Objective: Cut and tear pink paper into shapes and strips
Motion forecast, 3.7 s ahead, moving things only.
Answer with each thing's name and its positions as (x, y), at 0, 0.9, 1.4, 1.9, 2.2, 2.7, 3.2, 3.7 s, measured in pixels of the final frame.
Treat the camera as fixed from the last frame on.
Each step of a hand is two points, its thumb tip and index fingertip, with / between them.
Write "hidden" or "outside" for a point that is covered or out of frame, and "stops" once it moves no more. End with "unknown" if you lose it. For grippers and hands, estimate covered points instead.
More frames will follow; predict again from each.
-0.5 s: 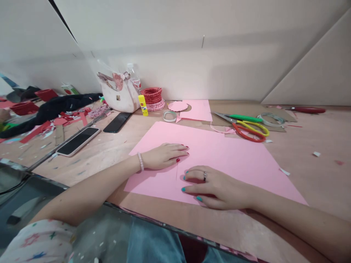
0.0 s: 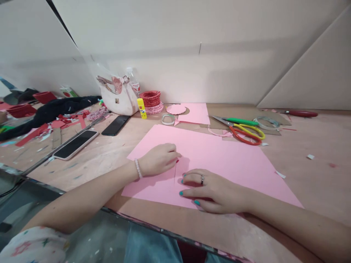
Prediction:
large pink paper sheet: (232, 169) (232, 169) (232, 169) (229, 161) (230, 161) (229, 167) (225, 165) (229, 168)
left hand: (178, 161)/(179, 160) (177, 186)/(180, 171) (178, 189)/(179, 173) (180, 189)/(181, 174) (182, 191)/(182, 176) (178, 188)/(178, 180) (177, 187)/(177, 185) (177, 188)/(176, 188)
right hand: (197, 204)/(182, 197) (198, 203)/(179, 199) (187, 159)/(182, 140) (189, 158)/(181, 139) (188, 164)/(186, 164) (181, 160)/(183, 161) (178, 162)/(181, 162) (180, 167)/(181, 169)

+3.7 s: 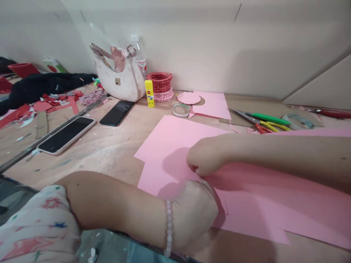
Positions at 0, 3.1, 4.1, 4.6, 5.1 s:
large pink paper sheet: (277, 183) (268, 185) (275, 181) (279, 179) (277, 177)
left hand: (200, 200)/(198, 198) (205, 203)/(198, 199) (210, 203)/(206, 192) (204, 202)/(205, 188) (199, 199)/(200, 181)

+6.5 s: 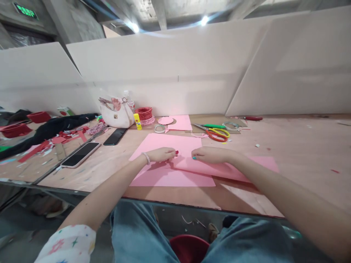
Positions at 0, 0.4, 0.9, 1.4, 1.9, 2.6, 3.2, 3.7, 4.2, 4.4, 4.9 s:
large pink paper sheet: (226, 167) (223, 170) (234, 167) (222, 151) stops
left hand: (177, 152)/(174, 159) (180, 156)/(185, 151) (179, 159)/(185, 159) (181, 160)/(188, 155) (181, 160)/(188, 156) (182, 161)/(189, 156) stops
right hand: (198, 155)/(198, 163) (204, 158)/(205, 163) (192, 174)/(182, 169) (216, 173)/(194, 174) (206, 183)/(191, 175) (205, 186)/(191, 172) (205, 188)/(191, 172) (206, 194)/(193, 176) stops

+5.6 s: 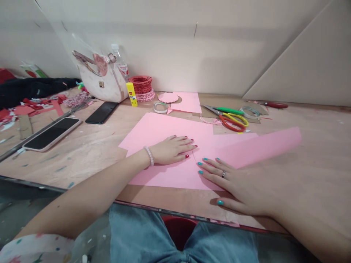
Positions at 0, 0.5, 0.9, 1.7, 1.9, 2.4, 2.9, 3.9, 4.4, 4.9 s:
large pink paper sheet: (247, 150) (247, 149) (247, 150) (256, 153) (262, 156) (262, 156) (260, 152) (255, 145) stops
small pink paper piece: hidden hidden hidden hidden hidden (168, 127) (137, 119) (137, 112) (137, 109) (134, 110)
left hand: (189, 157)/(198, 147) (188, 157)/(197, 148) (189, 158)/(198, 151) (188, 156)/(197, 152) (188, 156)/(197, 152) (167, 133)/(172, 128) (135, 123)/(139, 121) unknown
right hand: (216, 200)/(199, 173) (216, 199)/(199, 173) (216, 201)/(199, 173) (212, 201)/(200, 171) (217, 192)/(206, 168) (215, 195)/(204, 174) (213, 195)/(203, 174) (210, 197)/(203, 172) (208, 199)/(202, 173) (212, 199)/(202, 172)

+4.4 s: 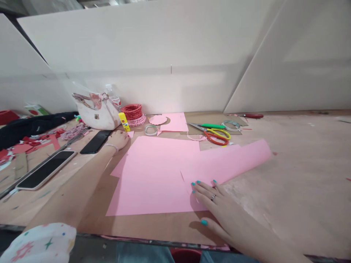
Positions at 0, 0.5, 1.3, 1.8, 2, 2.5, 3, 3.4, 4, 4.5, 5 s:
large pink paper sheet: (226, 162) (228, 161) (230, 163) (235, 176) (236, 177) (234, 180) (229, 175) (226, 172) (226, 172) (223, 171) (219, 181)
left hand: (129, 138)/(128, 134) (130, 125)/(128, 123) unknown
right hand: (197, 222)/(192, 193) (201, 221)/(191, 192) (200, 223)/(190, 193) (200, 216)/(191, 188) (203, 207)/(195, 194) (241, 189)/(234, 186) unknown

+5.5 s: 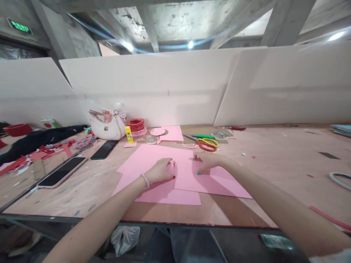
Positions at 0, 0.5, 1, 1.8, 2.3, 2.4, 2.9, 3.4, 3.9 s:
large pink paper sheet: (211, 175) (212, 173) (205, 169) (202, 158) (199, 160) (199, 160) (200, 159) (202, 160) (203, 160)
left hand: (173, 177)/(172, 160) (176, 166)/(175, 172) (174, 167)/(173, 172) (169, 156)/(169, 157) (167, 155)/(168, 157) (167, 155)/(168, 157) (169, 155)/(170, 157) (171, 157)/(173, 158) (171, 158)/(172, 159)
right hand: (199, 172)/(195, 161) (203, 160)/(207, 156) (199, 159)/(197, 157) (180, 150)/(174, 144) (180, 154)/(175, 152) (178, 153)/(175, 151) stops

